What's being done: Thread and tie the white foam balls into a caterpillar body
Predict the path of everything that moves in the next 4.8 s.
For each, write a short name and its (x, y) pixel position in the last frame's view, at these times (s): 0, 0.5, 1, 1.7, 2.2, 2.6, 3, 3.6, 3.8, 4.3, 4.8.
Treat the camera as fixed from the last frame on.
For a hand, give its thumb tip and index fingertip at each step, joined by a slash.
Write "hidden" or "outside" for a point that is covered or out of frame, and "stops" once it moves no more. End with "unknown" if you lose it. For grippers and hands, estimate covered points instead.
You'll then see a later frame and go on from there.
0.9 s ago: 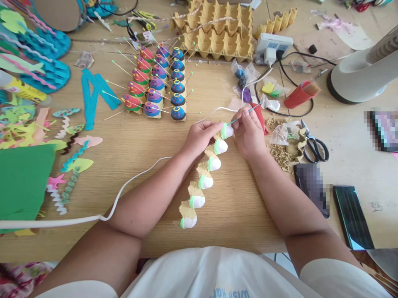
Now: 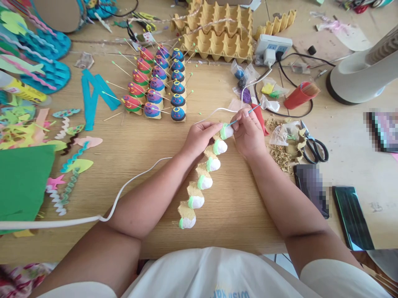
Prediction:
egg-carton strip with white and green balls: (206, 175) (206, 169) (210, 165) (215, 160) (215, 164) (215, 164) (214, 163) (228, 163) (227, 165) (230, 167) (232, 168)
left hand: (227, 121)/(221, 131) (224, 110)/(219, 126) (218, 105)/(222, 120) (216, 103)/(220, 119) (214, 111)/(224, 119) (217, 111)/(224, 120) (216, 108)/(223, 120) (226, 119)/(224, 118) (226, 119)/(222, 120) (233, 124)/(223, 126) (233, 123)/(223, 129)
right hand: (244, 105)/(239, 119) (250, 100)/(242, 117) (246, 102)/(240, 120) (227, 116)/(231, 121) (225, 122)/(227, 121) (221, 124)/(225, 124) (229, 119)/(225, 123) (236, 115)/(234, 121) (235, 117)/(231, 122) (239, 111)/(236, 124) (237, 112)/(234, 123)

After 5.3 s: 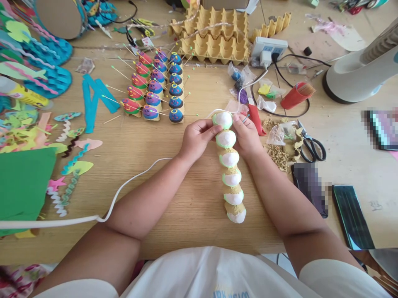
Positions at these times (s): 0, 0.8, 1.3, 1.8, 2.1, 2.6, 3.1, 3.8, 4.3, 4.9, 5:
egg-carton strip with white and green balls: (230, 168) (231, 167) (228, 167) (230, 166) (230, 166) (220, 165) (218, 160) stops
right hand: (234, 111)/(226, 122) (234, 109)/(228, 120) (235, 112)/(231, 122) (235, 108)/(231, 122) (233, 108)/(230, 121) (236, 109)/(230, 125) (254, 101)/(237, 118) (226, 118)/(229, 123) (223, 121)/(228, 126) stops

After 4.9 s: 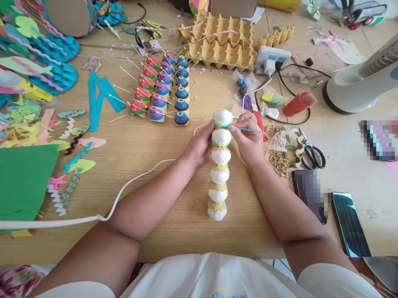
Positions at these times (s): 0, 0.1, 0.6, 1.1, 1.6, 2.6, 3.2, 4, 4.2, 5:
left hand: (221, 114)/(222, 126) (219, 113)/(222, 126) (206, 110)/(220, 127) (215, 110)/(221, 125) (218, 114)/(222, 123) (218, 114)/(221, 124) (217, 116)/(220, 125) (218, 115)/(219, 125) (214, 114)/(216, 123) (218, 118)/(225, 122)
right hand: (228, 127)/(231, 129) (229, 127)/(232, 129) (233, 127)/(235, 129) (233, 126)/(236, 129) (229, 128)/(234, 132) (231, 128)/(236, 132) (227, 129)/(234, 133) (243, 117)/(242, 123) (248, 109)/(243, 119) (234, 122)/(232, 125)

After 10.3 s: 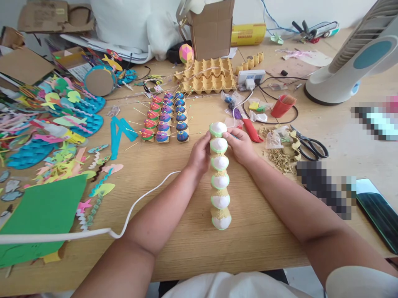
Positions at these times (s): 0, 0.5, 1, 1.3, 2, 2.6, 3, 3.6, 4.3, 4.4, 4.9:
thin blue sculpting tool: (234, 135) hidden hidden hidden hidden (233, 114) (229, 130) (235, 131) stops
right hand: (221, 131)/(221, 136) (226, 131)/(224, 133) (229, 130)/(223, 135) (226, 131)/(221, 134) (227, 129)/(223, 133) (234, 118)/(240, 119) (231, 123)/(233, 129) (225, 132)/(227, 133) (222, 132)/(226, 134) (222, 131)/(225, 135) (222, 133)/(223, 136)

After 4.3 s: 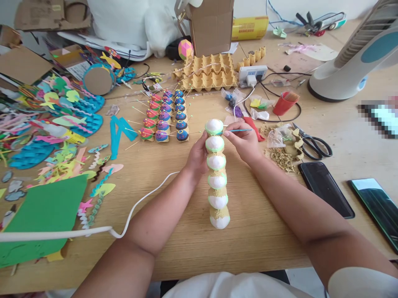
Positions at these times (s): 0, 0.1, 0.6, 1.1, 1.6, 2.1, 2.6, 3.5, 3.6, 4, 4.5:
egg-carton strip with white and green balls: (217, 171) (218, 171) (214, 171) (208, 171) (212, 172) (215, 171) (217, 172) (219, 172) (219, 173) (218, 172) (215, 172)
thin blue sculpting tool: (237, 131) (237, 130) (235, 133) (233, 143) (234, 134) (232, 139) (236, 136) (236, 135) (237, 136) (235, 136) (233, 137)
left hand: (203, 124)/(216, 129) (205, 125)/(215, 129) (203, 124)/(213, 128) (195, 122)/(210, 132) (201, 122)/(210, 133) (205, 126)/(210, 132) stops

